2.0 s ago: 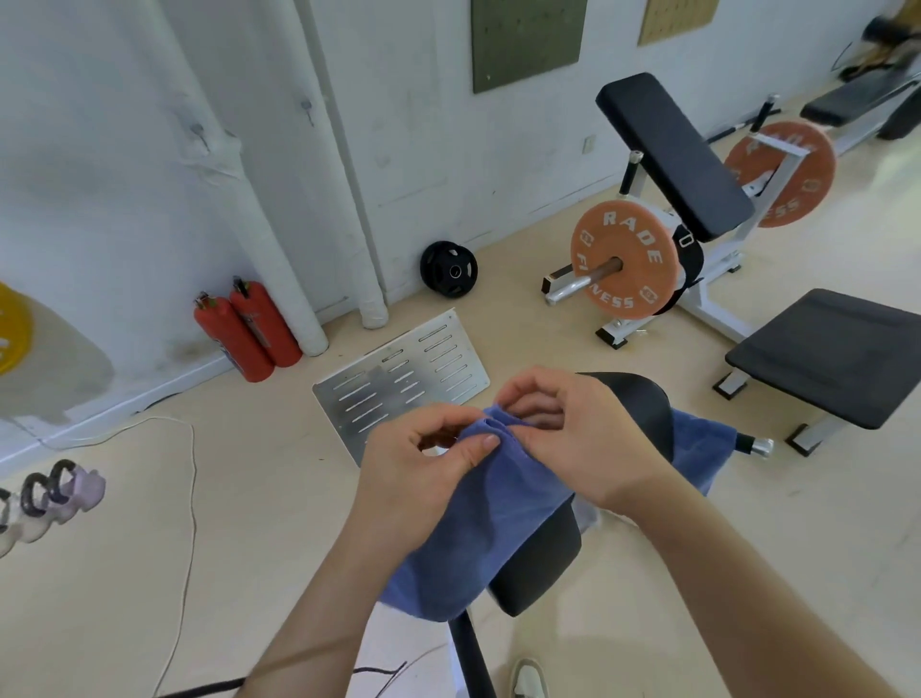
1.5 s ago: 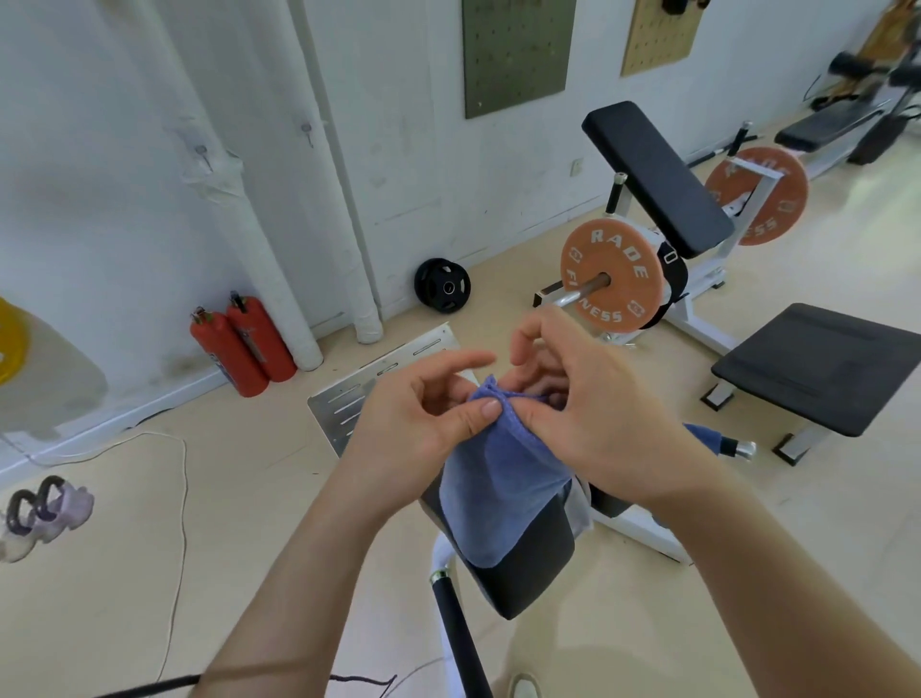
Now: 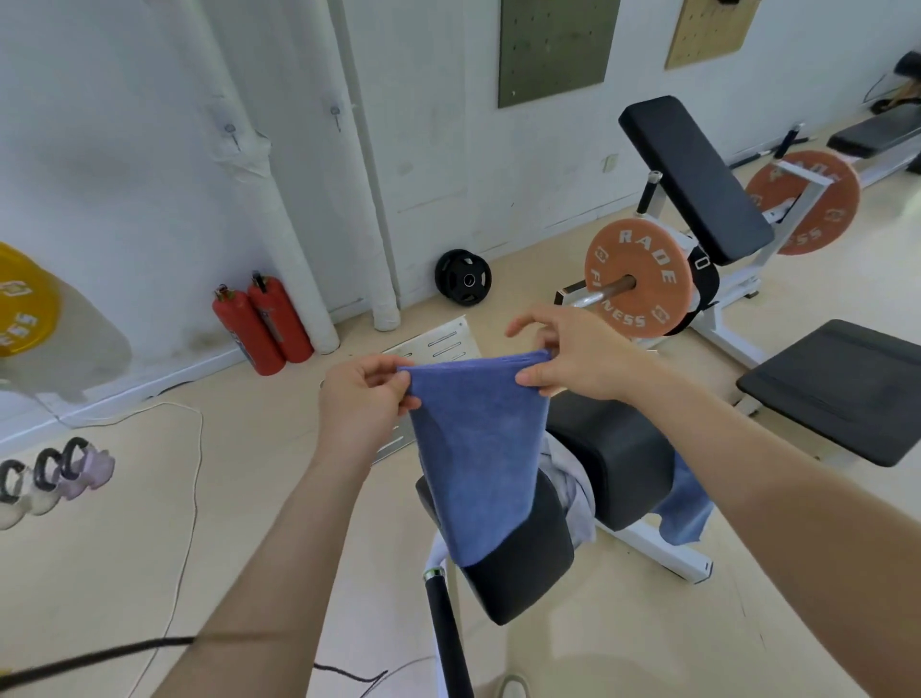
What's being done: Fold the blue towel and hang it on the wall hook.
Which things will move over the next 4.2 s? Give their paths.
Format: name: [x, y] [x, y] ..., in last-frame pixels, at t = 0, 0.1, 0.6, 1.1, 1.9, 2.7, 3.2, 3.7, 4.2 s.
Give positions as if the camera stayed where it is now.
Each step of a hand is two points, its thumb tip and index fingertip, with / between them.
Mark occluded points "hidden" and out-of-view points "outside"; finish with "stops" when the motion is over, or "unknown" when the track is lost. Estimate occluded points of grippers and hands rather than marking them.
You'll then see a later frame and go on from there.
blue towel with printed logo: [479, 449] [464, 400] [482, 474] [497, 516] [514, 525] [510, 535] [518, 515] [502, 473] [486, 456]
left hand: [396, 372]/[412, 363] [385, 344]/[401, 329] [469, 523]/[480, 514] [504, 604]/[516, 594] [442, 512]/[416, 519] [418, 511]/[420, 506] [435, 488]/[437, 494] [392, 430]/[407, 440] [384, 394]/[383, 376]
right hand: [521, 370]/[511, 343] [513, 325]/[497, 314] [554, 518]/[547, 510] [566, 551]/[569, 549] [578, 570]/[576, 559] [591, 573]/[583, 576] [618, 478]/[611, 484] [600, 409]/[593, 427] [591, 373]/[601, 404]

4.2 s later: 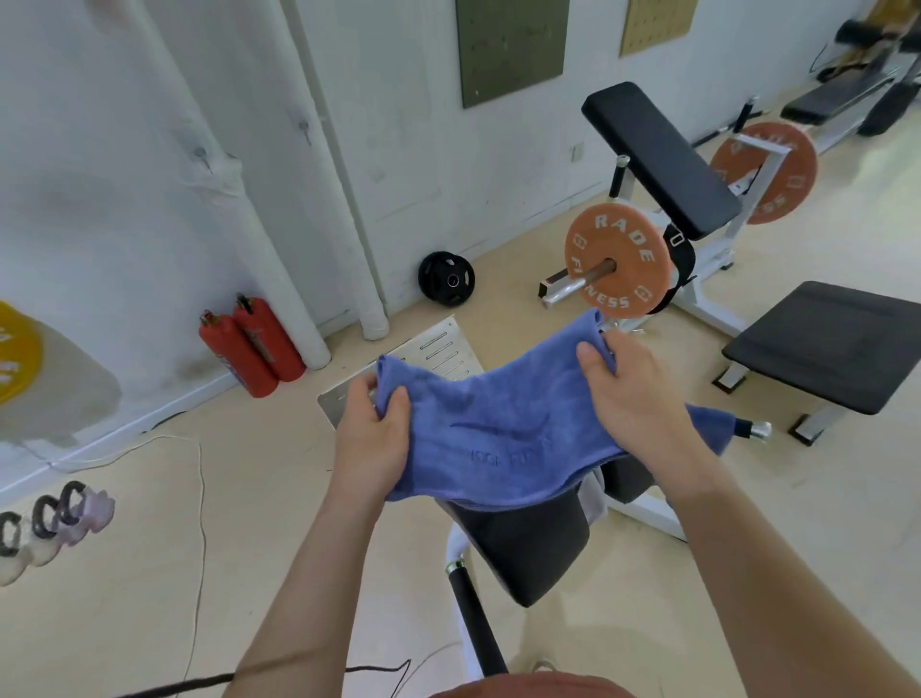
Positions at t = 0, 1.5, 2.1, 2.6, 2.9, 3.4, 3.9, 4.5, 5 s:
blue towel with printed logo: [499, 435] [543, 426] [481, 439] [500, 437] [507, 424] [404, 448] [8, 547] [11, 450] [161, 264]
left hand: [394, 388]/[391, 371] [513, 378]/[498, 369] [501, 379]/[482, 383] [496, 376]/[475, 384] [467, 382]/[454, 377] [371, 419]/[367, 397] outside outside [100, 219]/[105, 200]
right hand: [589, 344]/[601, 372] [527, 357]/[498, 364] [493, 424]/[504, 363] [489, 385]/[504, 364] [512, 375]/[526, 354] [380, 399]/[383, 394] [80, 439]/[115, 425] [83, 318]/[76, 341] [158, 227]/[150, 214]

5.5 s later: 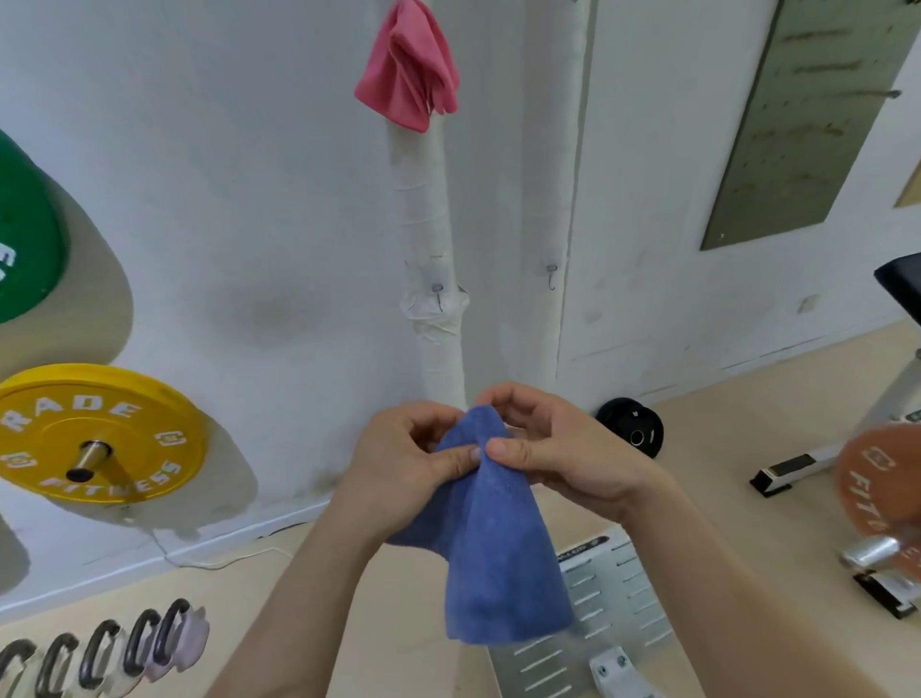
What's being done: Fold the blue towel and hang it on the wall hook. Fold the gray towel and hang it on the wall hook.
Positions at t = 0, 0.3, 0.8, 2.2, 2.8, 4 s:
blue towel with printed logo: [492, 535] [426, 426] [453, 380] [452, 347] [452, 338] [451, 338]
left hand: [489, 452]/[482, 438] [400, 372]/[411, 373] [438, 318]/[443, 323] [432, 317]/[437, 312] [422, 313]/[431, 307] [582, 522]/[599, 530]
right hand: [483, 452]/[471, 421] [422, 383]/[431, 373] [456, 323]/[463, 326] [450, 306]/[449, 312] [463, 299]/[466, 311] [696, 590]/[693, 571]

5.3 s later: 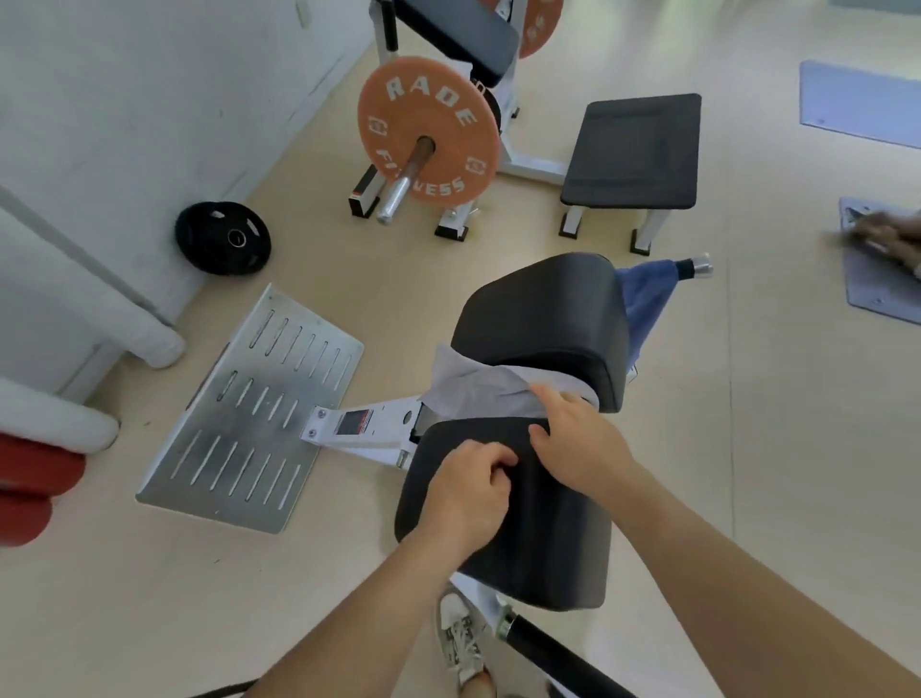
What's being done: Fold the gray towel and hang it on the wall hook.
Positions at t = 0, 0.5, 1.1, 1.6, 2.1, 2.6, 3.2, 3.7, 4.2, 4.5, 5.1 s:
gray towel: [492, 389] [479, 389] [627, 393] [546, 336] [426, 269] [466, 392] [490, 411] [506, 390] [481, 333] [433, 302] [493, 347]
left hand: [491, 471]/[513, 464] [530, 401]/[535, 366] [594, 350]/[601, 384] [450, 506]/[448, 492] [291, 367]/[273, 354] [475, 504]/[458, 491] [525, 549]/[471, 559] [540, 358]/[509, 325] [464, 220]/[485, 138] [482, 92]/[479, 62] [539, 12]/[517, 76]
right hand: [538, 422]/[536, 381] [539, 374]/[536, 384] [752, 326]/[751, 328] [841, 78]/[866, 86] outside [561, 247]/[524, 257] [559, 252]/[531, 256] [540, 343]/[499, 331] [475, 169]/[444, 185] [457, 75]/[451, 68] [457, 36]/[523, 42]

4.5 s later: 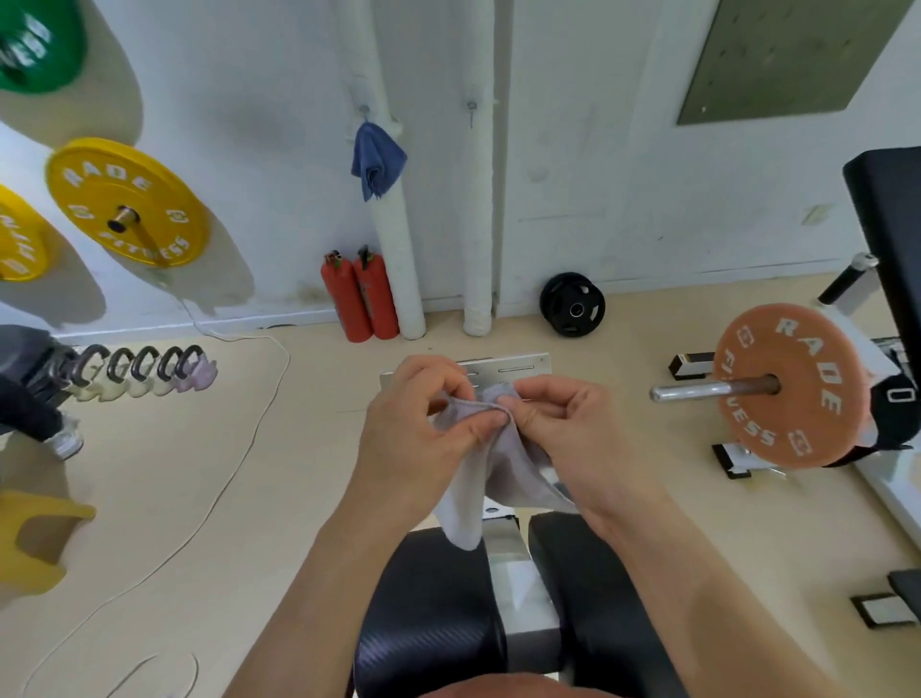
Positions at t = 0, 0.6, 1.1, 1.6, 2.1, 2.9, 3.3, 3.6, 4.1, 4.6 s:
gray towel: [489, 463] [475, 519] [500, 520] [485, 449] [507, 513] [491, 529] [501, 513] [487, 458] [493, 458] [501, 436]
left hand: [500, 415]/[481, 407] [523, 417]/[472, 426] [477, 394]/[503, 393] [588, 580]/[602, 575] [505, 401]/[510, 389] [503, 397]/[491, 383] [507, 391]/[517, 388] [397, 332]/[404, 331] [348, 386]/[351, 382] [374, 387]/[383, 378]
right hand: [500, 399]/[492, 396] [517, 388]/[512, 419] [507, 390]/[504, 417] [501, 384]/[494, 397] [508, 398]/[502, 387] [502, 409]/[491, 389] [502, 428]/[515, 371] [593, 464]/[565, 450] [653, 423]/[630, 412] [621, 377]/[622, 384]

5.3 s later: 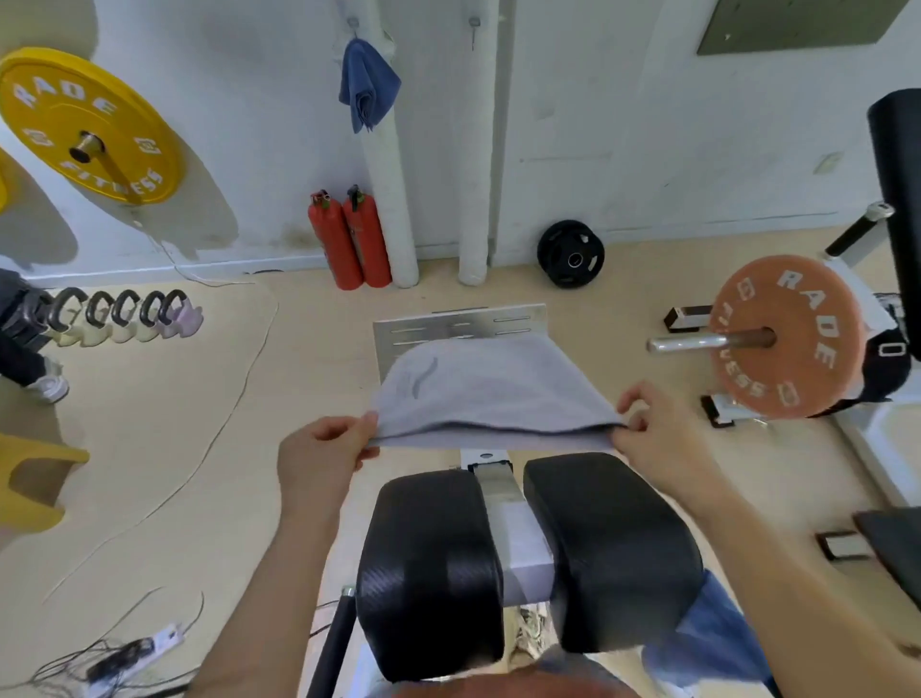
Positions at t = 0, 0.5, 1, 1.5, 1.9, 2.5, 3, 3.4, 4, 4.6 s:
gray towel: [489, 394] [490, 545] [486, 553] [486, 546] [487, 503] [481, 466] [472, 452] [508, 414] [429, 424] [422, 534]
left hand: [372, 404]/[372, 418] [397, 595]/[394, 602] [385, 614]/[395, 595] [382, 607]/[398, 593] [443, 437]/[467, 447] [510, 346]/[505, 318] [441, 298]/[432, 257] [413, 286]/[415, 273] [368, 343]/[366, 320] [357, 577]/[383, 575]
right hand: [619, 424]/[620, 407] [615, 597]/[603, 597] [590, 609]/[592, 602] [611, 555]/[584, 585] [539, 431]/[541, 417] [522, 345]/[527, 340] [579, 452]/[649, 418] [634, 373]/[653, 342] [498, 348]/[500, 344] [526, 606]/[501, 592]

